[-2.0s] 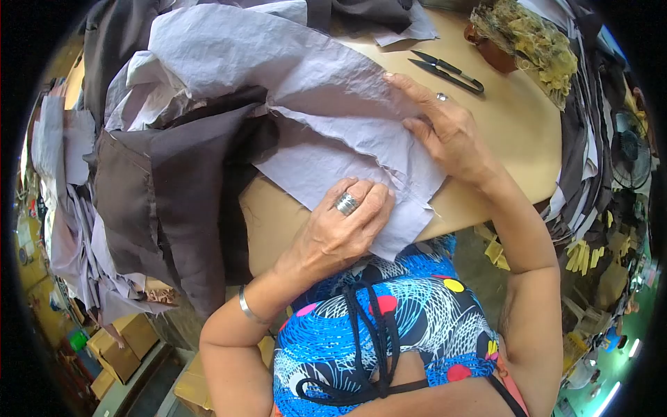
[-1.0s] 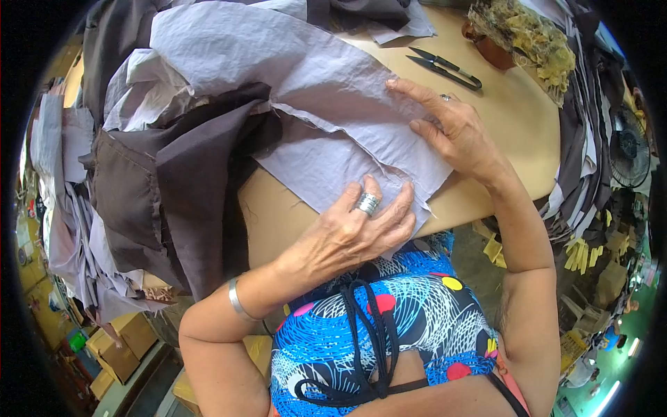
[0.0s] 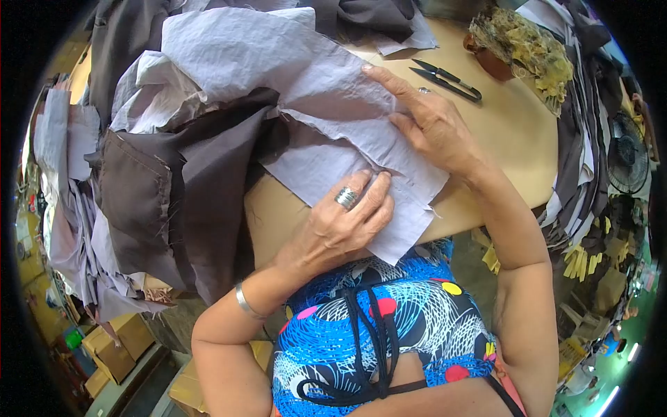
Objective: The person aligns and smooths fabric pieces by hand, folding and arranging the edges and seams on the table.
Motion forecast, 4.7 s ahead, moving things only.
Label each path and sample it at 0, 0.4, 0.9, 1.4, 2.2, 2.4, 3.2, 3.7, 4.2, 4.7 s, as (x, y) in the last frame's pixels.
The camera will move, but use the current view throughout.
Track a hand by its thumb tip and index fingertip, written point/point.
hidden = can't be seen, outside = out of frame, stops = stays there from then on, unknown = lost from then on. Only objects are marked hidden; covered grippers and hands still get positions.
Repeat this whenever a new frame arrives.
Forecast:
left hand: (370, 222)/(382, 200) (372, 223)/(388, 199) (361, 210)/(377, 182) (365, 213)/(382, 185) (368, 214)/(376, 195) (369, 213)/(383, 197) (365, 214)/(390, 193) (363, 211)/(381, 185) (370, 214)/(392, 191) (359, 201)/(368, 174)
right hand: (395, 117)/(368, 68) (401, 116)/(387, 61) (405, 123)/(392, 63) (409, 131)/(395, 64) (409, 128)/(395, 62) (407, 128)/(392, 61) (403, 127)/(389, 59) (398, 125)/(382, 56) (397, 126)/(380, 54) (394, 119)/(375, 47)

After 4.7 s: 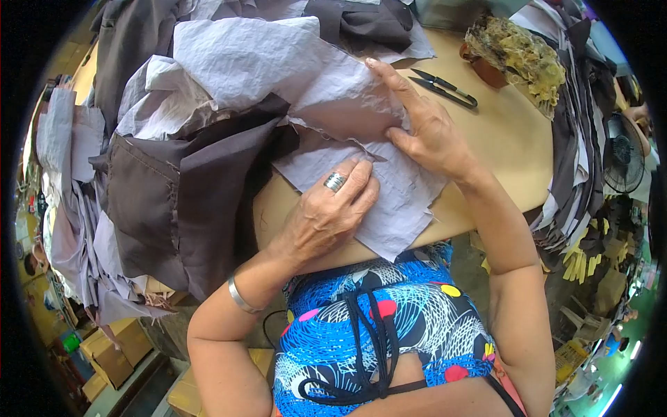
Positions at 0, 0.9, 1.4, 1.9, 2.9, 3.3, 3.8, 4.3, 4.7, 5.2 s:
left hand: (361, 205)/(370, 179) (358, 203)/(372, 181) (356, 200)/(365, 182) (359, 203)/(372, 179) (341, 177)/(359, 152) (342, 177)/(362, 149) (345, 176)/(362, 149) (345, 177)/(363, 152) (339, 182)/(355, 161) (339, 173)/(353, 159)
right hand: (394, 127)/(376, 58) (393, 126)/(373, 58) (386, 131)/(362, 68) (385, 130)/(361, 67) (382, 122)/(361, 57) (378, 122)/(356, 59) (382, 118)/(352, 60) (384, 121)/(351, 63) stops

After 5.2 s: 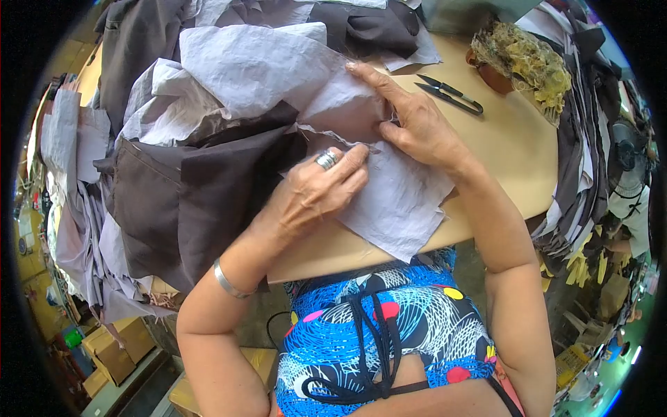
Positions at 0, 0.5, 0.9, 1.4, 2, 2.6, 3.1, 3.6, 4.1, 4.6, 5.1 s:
lavender and dark brown sewn garment: (312, 111) (313, 111) (312, 113) (313, 113) (313, 114) (314, 113) (325, 122) (318, 116) stops
left hand: (345, 179)/(359, 166) (354, 166)/(366, 154) (349, 168)/(369, 153) (347, 168)/(374, 153) (344, 170)/(362, 151) (344, 170)/(375, 146) (370, 199)/(392, 175) (344, 188)/(361, 166) (344, 177)/(360, 158) (348, 156)/(357, 148) (351, 175)/(362, 162)
right hand: (386, 127)/(354, 70) (381, 124)/(353, 64) (385, 126)/(350, 73) (384, 122)/(349, 66) (380, 122)/(347, 64) (390, 156)/(355, 79) (421, 169)/(412, 80) (378, 122)/(340, 60) (371, 121)/(341, 58) (382, 125)/(345, 63) (382, 120)/(343, 59)

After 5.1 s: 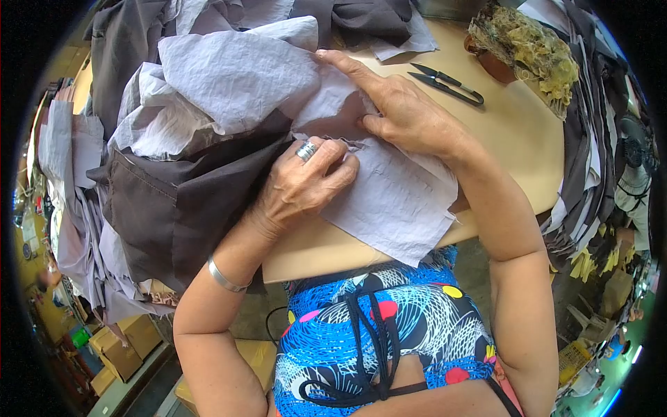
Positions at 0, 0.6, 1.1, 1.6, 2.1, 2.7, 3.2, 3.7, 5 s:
left hand: (338, 174)/(350, 160) (345, 162)/(346, 152) (339, 168)/(356, 148) (340, 170)/(352, 150) (335, 170)/(348, 147) (336, 169)/(347, 146) (323, 159)/(343, 133) (319, 177)/(338, 157) (328, 184)/(339, 171)
right hand: (371, 114)/(325, 51) (375, 118)/(324, 59) (373, 116)/(320, 58) (377, 119)/(320, 63) (373, 118)/(316, 62) (366, 113)/(311, 62) (370, 112)/(324, 54) (384, 119)/(332, 60) (372, 119)/(310, 62)

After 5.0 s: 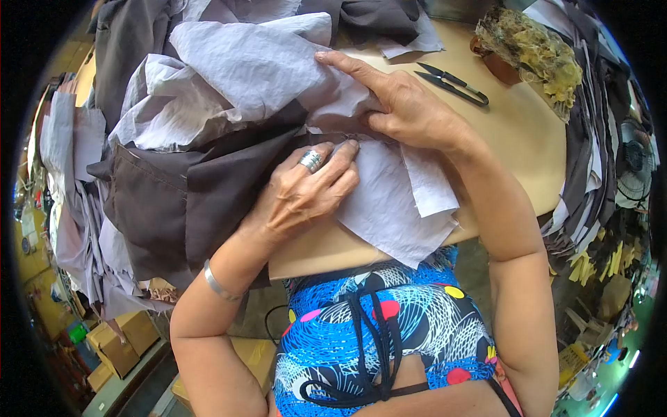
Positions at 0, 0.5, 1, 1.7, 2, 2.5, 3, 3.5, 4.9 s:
lavender and dark brown sewn garment: (313, 104) (313, 104) (314, 103) (312, 99) (313, 99) (302, 99) (314, 99) (312, 103) (308, 85)
left hand: (335, 180)/(347, 167) (341, 178)/(351, 167) (340, 178)/(352, 167) (342, 176)/(350, 164) (344, 182)/(356, 170) (330, 184)/(351, 171) (328, 178)/(347, 166) (321, 186)/(332, 163) (323, 156)/(310, 142)
right hand: (380, 116)/(321, 58) (377, 112)/(318, 55) (376, 115)/(317, 60) (364, 106)/(315, 56) (362, 103)/(314, 58) (396, 95)/(353, 58) (379, 150)/(352, 108) (372, 178)/(352, 161) (454, 90)/(447, 60)

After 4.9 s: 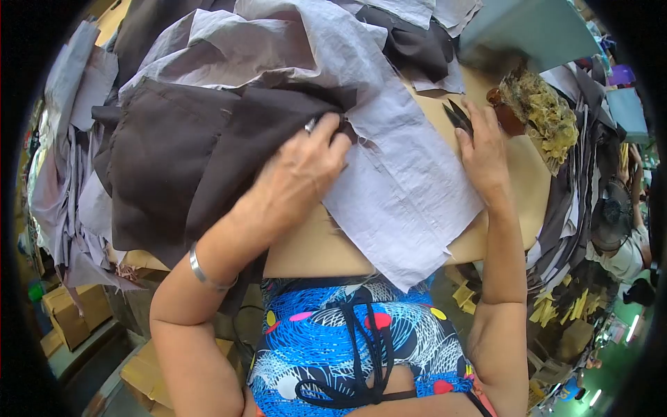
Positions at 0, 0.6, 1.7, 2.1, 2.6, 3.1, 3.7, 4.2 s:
lavender and dark brown sewn garment: (344, 94) (334, 97) (328, 102) stops
black thread snips: (461, 121) (373, 145) (381, 139) (375, 145) (383, 144) (371, 148) (368, 149) (379, 150)
left hand: (340, 164)/(332, 148) (353, 193)/(367, 165) (358, 198)/(370, 168) (358, 196)/(371, 164) (372, 202)/(374, 163) (369, 199)/(368, 165) (368, 199)/(370, 164) (368, 200)/(373, 163)
right hand: (465, 131)/(466, 103) (391, 165)/(378, 129) (386, 153)/(371, 117) (390, 163)/(373, 126) (393, 160)/(377, 124) (384, 163)/(376, 119) (374, 163)/(369, 116) (387, 166)/(387, 121)

